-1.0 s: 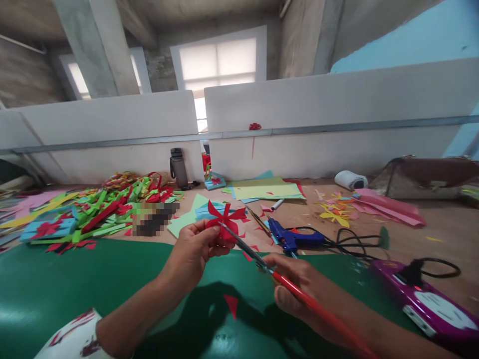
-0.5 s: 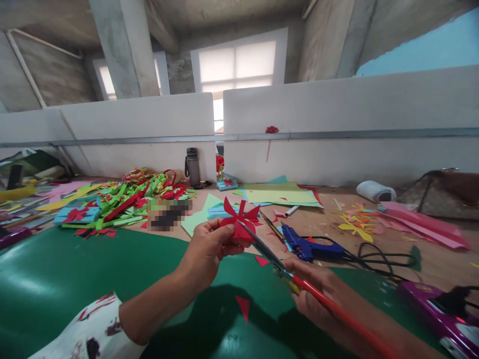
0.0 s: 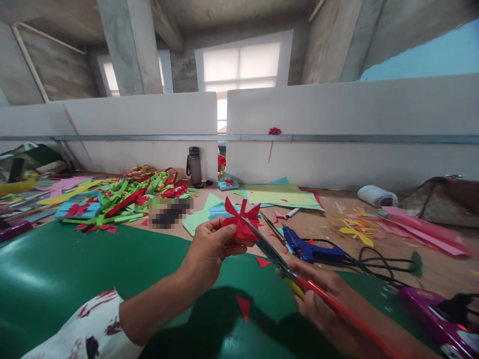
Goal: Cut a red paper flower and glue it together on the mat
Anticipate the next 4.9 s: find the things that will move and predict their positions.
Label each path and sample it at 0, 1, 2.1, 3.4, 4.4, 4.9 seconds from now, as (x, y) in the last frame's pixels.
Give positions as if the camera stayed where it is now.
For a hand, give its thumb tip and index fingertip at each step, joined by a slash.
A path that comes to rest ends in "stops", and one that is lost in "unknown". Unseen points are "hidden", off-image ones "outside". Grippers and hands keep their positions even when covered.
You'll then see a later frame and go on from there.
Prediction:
red paper flower: (242, 219) (241, 219) (241, 220) (241, 221) (236, 230) (232, 236)
left hand: (242, 225)/(240, 225) (240, 225)/(238, 224) (237, 226)/(236, 225) (238, 228)/(233, 227) (237, 224)/(231, 225) (233, 239)/(230, 238)

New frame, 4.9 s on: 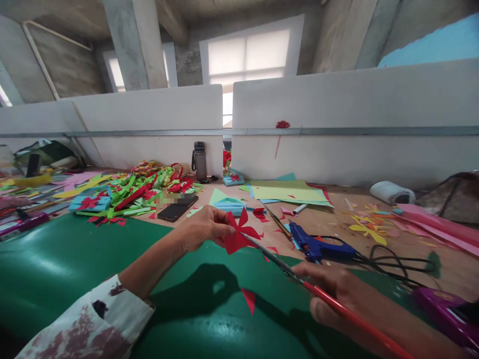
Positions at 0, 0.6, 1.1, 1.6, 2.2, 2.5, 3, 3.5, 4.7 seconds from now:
red paper flower: (239, 230) (236, 213) (242, 210) (240, 213) (241, 213) (241, 213) (241, 214) (241, 214) (243, 218)
left hand: (239, 234)/(237, 233) (235, 214)/(233, 214) (243, 216)/(235, 219) (242, 215)/(237, 217) (243, 216)/(239, 217) (244, 216)/(241, 218) (245, 217)/(240, 219) (242, 219)/(236, 218) (243, 223)/(239, 221)
right hand: (300, 303)/(289, 288) (316, 296)/(285, 278) (312, 300)/(281, 266) (312, 299)/(282, 269) (301, 300)/(283, 275) (299, 302)/(282, 275) (302, 302)/(285, 283) (303, 302)/(287, 275) (306, 303)/(289, 273)

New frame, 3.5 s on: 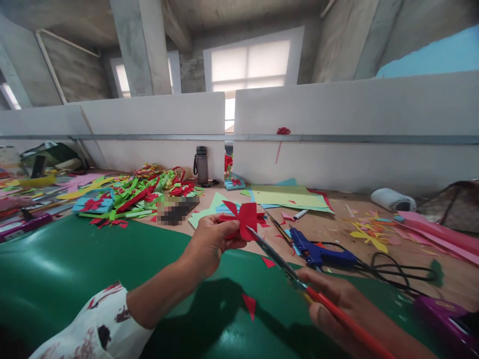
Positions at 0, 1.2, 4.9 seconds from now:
red paper flower: (242, 218) (244, 222) (242, 232)
left hand: (243, 223)/(238, 222) (244, 227)/(241, 225) (244, 236)/(238, 231)
right hand: (303, 307)/(288, 281) (306, 309)/(289, 278) (313, 313)/(291, 294)

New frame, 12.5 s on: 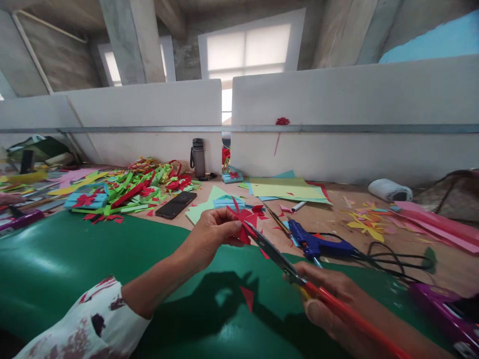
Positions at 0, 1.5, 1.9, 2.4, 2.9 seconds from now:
right hand: (301, 303)/(286, 294) (294, 302)/(291, 299) (293, 308)/(284, 295) (294, 311)/(283, 299) (295, 311)/(282, 298)

